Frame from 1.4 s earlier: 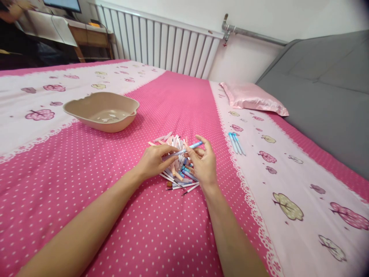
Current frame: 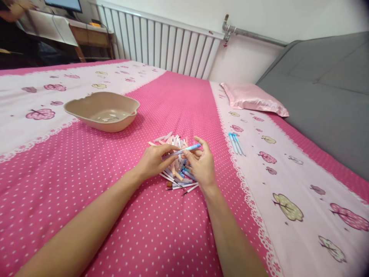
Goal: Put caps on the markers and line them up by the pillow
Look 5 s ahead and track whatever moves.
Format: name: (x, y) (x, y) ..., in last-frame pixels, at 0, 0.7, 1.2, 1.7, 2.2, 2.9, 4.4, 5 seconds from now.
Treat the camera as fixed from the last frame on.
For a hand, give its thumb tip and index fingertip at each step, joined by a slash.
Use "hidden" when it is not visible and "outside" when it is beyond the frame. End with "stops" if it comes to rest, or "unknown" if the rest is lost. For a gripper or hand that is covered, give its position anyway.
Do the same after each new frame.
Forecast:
right hand: (185, 150)/(194, 136) (185, 150)/(193, 136) (185, 149)/(193, 138) (185, 148)/(192, 140) (183, 149)/(190, 139) (182, 148)/(184, 153) (184, 147)/(190, 139) (183, 149)/(187, 140)

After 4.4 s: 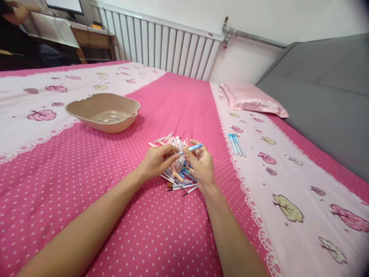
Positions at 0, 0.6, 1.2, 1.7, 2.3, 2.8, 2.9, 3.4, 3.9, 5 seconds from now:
blue and lavender marker: (184, 152) (183, 152) (182, 151) (183, 153) (185, 150) (185, 150) (185, 150) (184, 151) (177, 144) (177, 144)
left hand: (179, 156)/(179, 154) (179, 157)/(179, 154) (178, 155)/(180, 154) (180, 158)/(178, 155) (179, 153)/(180, 158) (180, 156)/(181, 155) (180, 157)/(180, 156) (179, 156)/(173, 158) (175, 150)/(172, 150) (175, 151)/(173, 150)
right hand: (185, 148)/(190, 140) (183, 150)/(188, 140) (183, 151)/(187, 138) (182, 152)/(187, 143) (186, 149)/(191, 139) (185, 150)/(189, 140) (184, 151)/(189, 140) (182, 152)/(187, 141) (187, 165)/(186, 160) (186, 168)/(183, 164)

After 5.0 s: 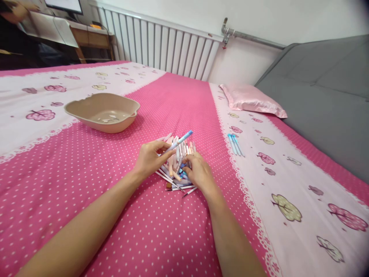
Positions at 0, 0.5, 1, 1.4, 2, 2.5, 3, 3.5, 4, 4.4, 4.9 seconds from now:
blue and lavender marker: (176, 144) (176, 144) (177, 144) (181, 149) (181, 150) (182, 150) (182, 149) (182, 149) (182, 149) (179, 144) (169, 138)
blue marker cap: hidden (185, 155) (203, 142) (210, 140) (205, 141) (200, 141) (200, 140) (200, 140) (200, 140) (195, 130) (173, 115)
right hand: (186, 168)/(183, 164) (185, 159)/(186, 154) (200, 143)/(202, 139) (206, 139)/(210, 138) (203, 141)/(206, 139) (201, 142)/(202, 138) (203, 142)/(202, 137) (202, 142)/(201, 138) (203, 142)/(201, 137) (196, 144)/(200, 138) (164, 166)/(166, 158)

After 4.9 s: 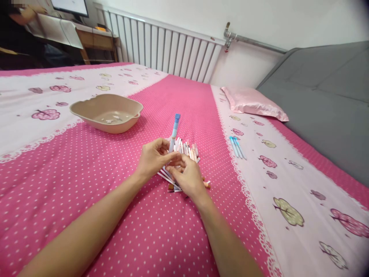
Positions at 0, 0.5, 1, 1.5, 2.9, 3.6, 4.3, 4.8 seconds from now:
blue and lavender marker: (173, 139) (171, 145) (159, 150) (159, 152) (167, 147) (218, 135) (246, 145) (239, 145)
blue marker cap: (177, 117) (171, 119) (149, 130) (148, 132) (159, 122) (218, 115) (241, 134) (235, 135)
left hand: (180, 154)/(171, 151) (175, 146)/(170, 141) (150, 127)/(152, 127) (151, 128)/(151, 128) (170, 141)/(169, 140) (168, 143)/(167, 142) stops
right hand: (167, 167)/(169, 159) (168, 163)/(171, 162) (166, 169)/(167, 166) (165, 169)/(166, 166) (173, 160)/(175, 158) (222, 149)/(224, 148) (251, 155)/(255, 157) (249, 154)/(253, 155)

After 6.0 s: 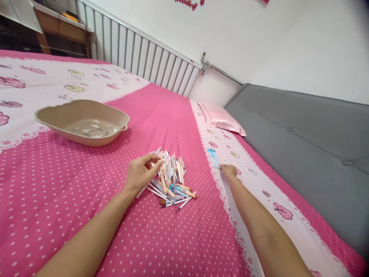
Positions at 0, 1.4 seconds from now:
blue and lavender marker: (217, 159) (226, 164)
blue marker cap: (213, 152) (223, 154)
left hand: (163, 162)/(160, 161) (151, 168)/(146, 163)
right hand: (221, 164)/(223, 165) (247, 241)/(247, 224)

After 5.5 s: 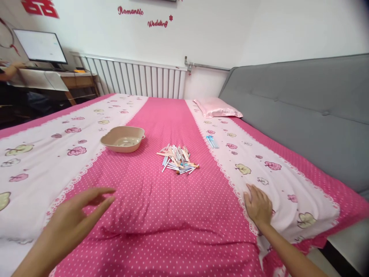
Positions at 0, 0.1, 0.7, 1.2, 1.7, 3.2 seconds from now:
right hand: (246, 193)/(249, 185) (246, 193)/(249, 185) (219, 155)/(219, 155) (182, 152)/(182, 148) (180, 155)/(177, 151) (185, 150)/(183, 147)

